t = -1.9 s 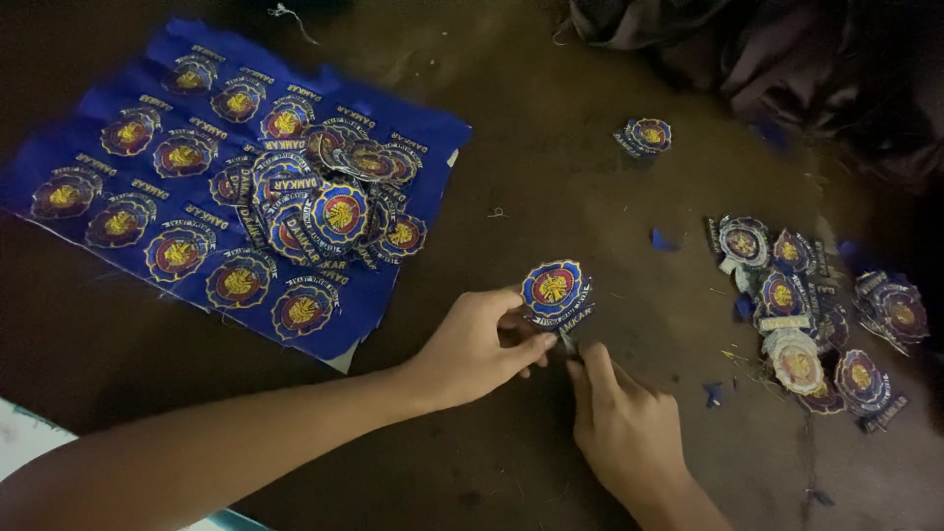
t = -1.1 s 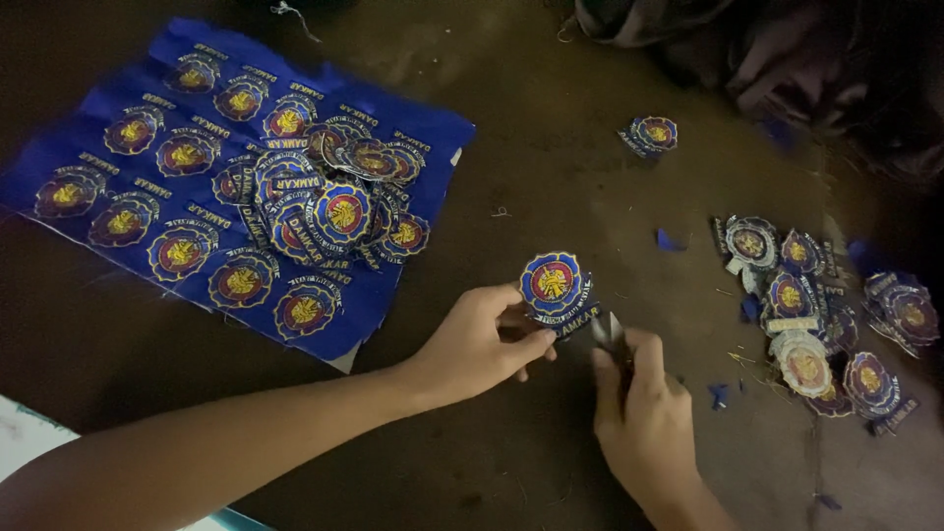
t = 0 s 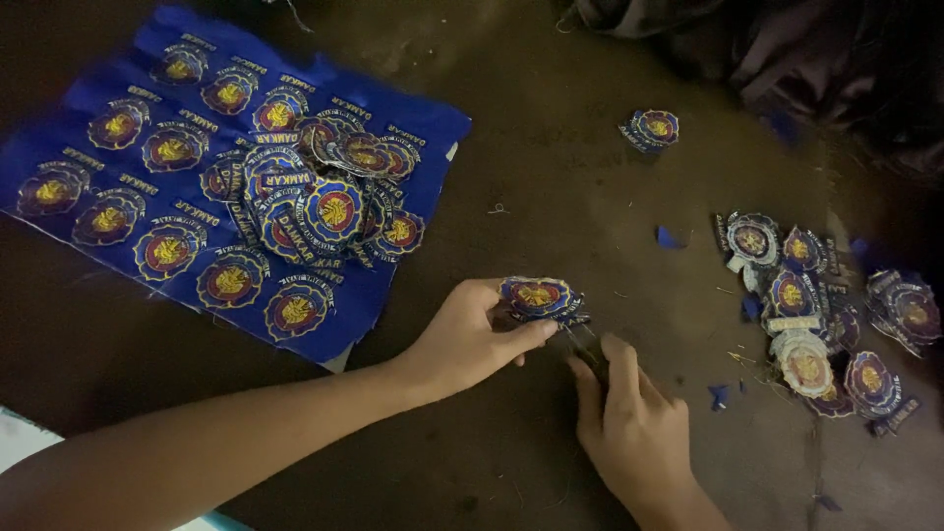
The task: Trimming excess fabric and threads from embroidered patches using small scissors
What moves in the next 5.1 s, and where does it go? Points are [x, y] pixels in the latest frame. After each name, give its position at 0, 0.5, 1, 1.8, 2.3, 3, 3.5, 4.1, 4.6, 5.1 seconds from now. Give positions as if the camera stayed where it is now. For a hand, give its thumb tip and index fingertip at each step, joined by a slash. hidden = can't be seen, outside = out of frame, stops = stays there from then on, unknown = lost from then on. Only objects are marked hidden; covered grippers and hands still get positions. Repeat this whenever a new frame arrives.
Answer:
blue embroidered DAMKAR patch: [538, 298] [547, 284] stops
left hand: [549, 334]/[549, 333] [545, 327]/[556, 317] [542, 325]/[554, 310] [546, 333]/[557, 298] [545, 333]/[554, 297] [548, 331]/[553, 292] [545, 332]/[560, 299] [543, 329]/[553, 291] stops

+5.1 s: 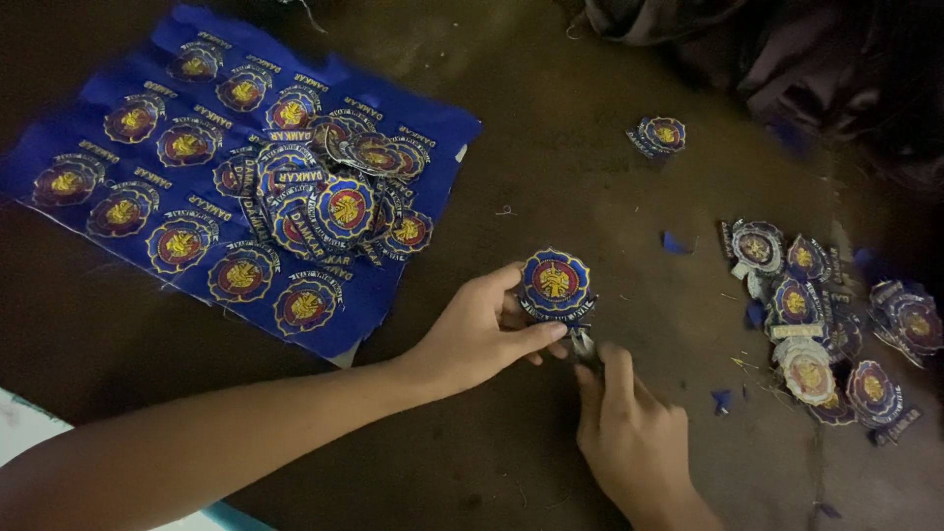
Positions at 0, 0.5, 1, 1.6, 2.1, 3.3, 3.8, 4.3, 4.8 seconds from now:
small metal thread snips: [586, 348] [593, 351] [590, 350] [581, 351] [574, 352] [672, 318] [905, 359] [891, 359] [800, 354]
blue embroidered DAMKAR patch: [555, 285] [552, 280] [552, 281] [553, 284] [553, 290] [476, 229] hidden hidden hidden
small stack of embroidered patches: [907, 319] [907, 319] [907, 319] [907, 319] [907, 319] [907, 319] [907, 319] [895, 333] [701, 297]
left hand: [556, 337]/[564, 299] [555, 333]/[560, 295] [553, 334]/[561, 296] [549, 337]/[554, 288] [549, 339]/[552, 293] [460, 234]/[434, 231] unknown
right hand: [586, 373]/[606, 350] [587, 374]/[612, 348] [593, 368]/[613, 344] [588, 375]/[601, 355] [580, 375]/[587, 358] [654, 334]/[683, 336] [884, 372]/[879, 380] [854, 360]/[895, 353] [800, 377]/[802, 350]

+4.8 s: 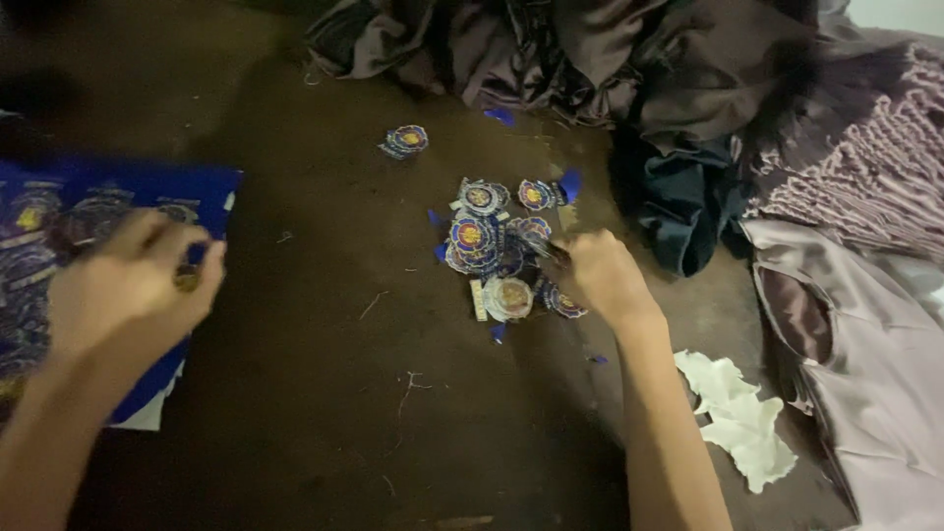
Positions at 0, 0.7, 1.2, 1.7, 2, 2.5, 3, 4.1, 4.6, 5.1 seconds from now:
small metal thread snips: [549, 251] [375, 375] [406, 325] [426, 312] [415, 319] [392, 327] [373, 312] [372, 325] stops
blue embroidered DAMKAR patch: [528, 233] [341, 330] [349, 331] [371, 320] [350, 323] [343, 335] [327, 332] [330, 334] stops
left hand: [207, 250]/[185, 228] [326, 314]/[342, 324] [330, 324]/[337, 321] [302, 286]/[296, 248] [321, 307]/[324, 293] [323, 313]/[330, 306] [317, 308]/[323, 305] [325, 306]/[322, 310] [325, 311]/[318, 314] [323, 313]/[333, 305]
right hand: [554, 267]/[551, 248] [394, 315]/[376, 319] [375, 332]/[374, 329] [387, 321]/[395, 338] [379, 333]/[380, 342] [375, 350]/[398, 317] [388, 325]/[392, 296] [381, 335]/[386, 311] [384, 335]/[391, 332] [381, 332]/[392, 329]

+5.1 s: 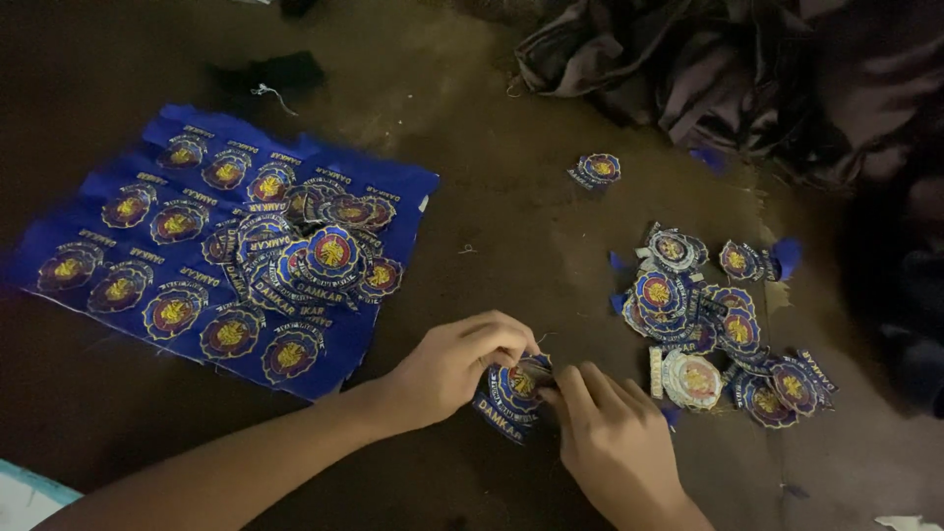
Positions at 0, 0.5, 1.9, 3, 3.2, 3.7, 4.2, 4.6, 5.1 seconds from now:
small metal thread snips: [541, 376] [573, 391] [592, 384] [547, 378] [569, 377] [612, 392] [600, 386] [563, 375] [561, 374]
blue embroidered DAMKAR patch: [518, 386] [520, 373] [533, 382] [534, 372] [536, 367] [544, 360] [547, 359] [538, 339] [527, 342]
left hand: [508, 359]/[523, 355] [506, 348]/[510, 344] [517, 371]/[518, 368] [512, 381]/[515, 372] [512, 373]/[508, 369] [488, 338]/[500, 350] [519, 374]/[530, 369] [512, 360]/[522, 344] [505, 357]/[521, 341]
right hand: [552, 390]/[566, 391] [545, 391]/[543, 391] [550, 389]/[551, 412] [557, 397]/[566, 383] [554, 396]/[577, 380] [571, 381]/[562, 369] [570, 376]/[596, 351] [558, 390]/[581, 371] [560, 393]/[578, 370]

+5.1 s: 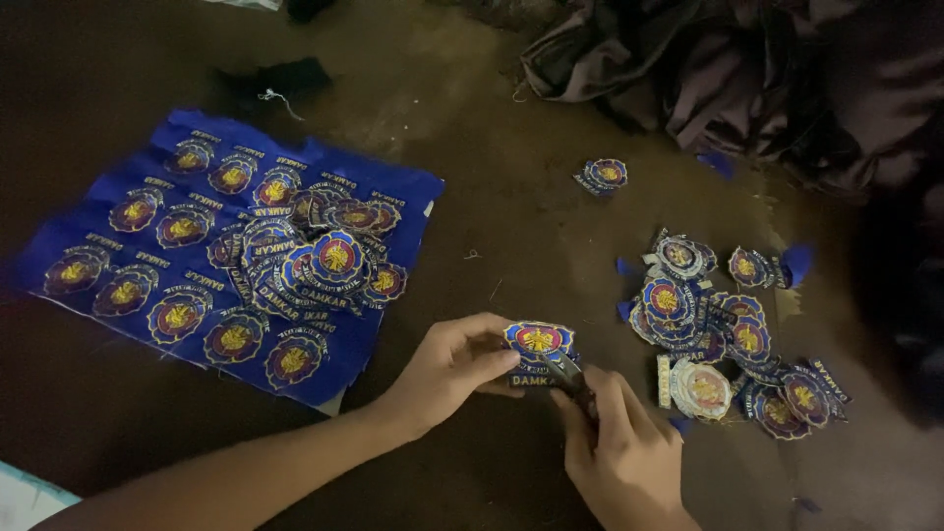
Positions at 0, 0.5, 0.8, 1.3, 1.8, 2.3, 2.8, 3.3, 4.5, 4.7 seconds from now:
left hand: [515, 360]/[531, 344] [519, 363]/[537, 351] [518, 358]/[535, 346] [517, 359]/[527, 364] [520, 362]/[528, 366] [523, 363]/[529, 365] [523, 360]/[524, 362] [521, 354]/[525, 360] [521, 348]/[527, 355] [520, 351]/[526, 345]

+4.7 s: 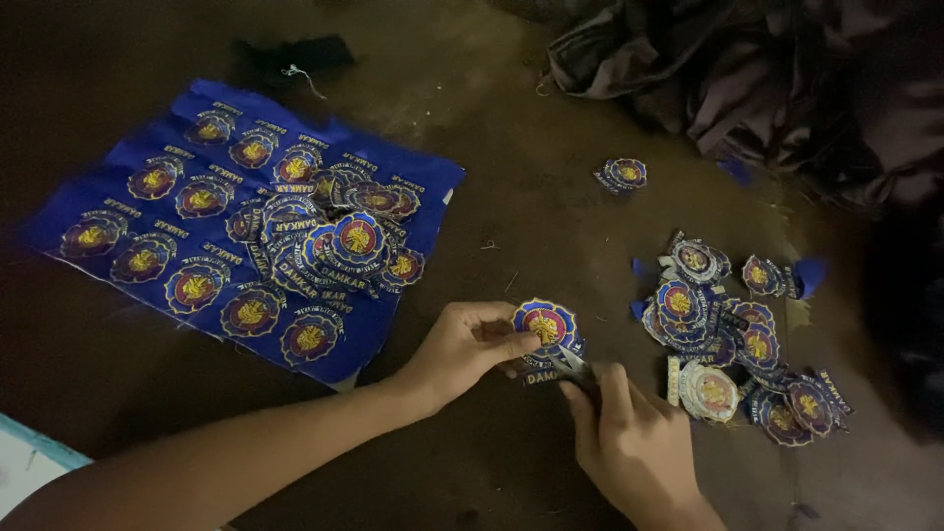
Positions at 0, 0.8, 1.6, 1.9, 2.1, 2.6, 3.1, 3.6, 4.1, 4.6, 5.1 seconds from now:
small metal thread snips: [578, 370] [571, 382] [568, 377] [568, 374] [563, 383] [568, 375] [562, 387] [593, 366] [583, 370] stops
blue embroidered DAMKAR patch: [544, 332] [542, 331] [551, 333] [550, 334] [554, 345] [555, 340] [556, 349] [542, 345] [539, 360] [542, 361] [541, 370]
left hand: [534, 347]/[539, 341] [535, 353]/[537, 332] [533, 340]/[532, 357] [533, 339]/[528, 362] [537, 348]/[543, 357] [536, 349]/[532, 361] [538, 351]/[540, 356] [534, 366]/[544, 334] [543, 368]/[558, 339] [542, 364]/[559, 342] [542, 368]/[555, 358]
right hand: [576, 384]/[597, 378] [578, 392]/[594, 395] [578, 389]/[594, 368] [578, 389]/[593, 374] [572, 394]/[587, 377] [573, 395]/[588, 386] [567, 397]/[582, 394] [586, 394]/[610, 370] [583, 390]/[599, 371] stops

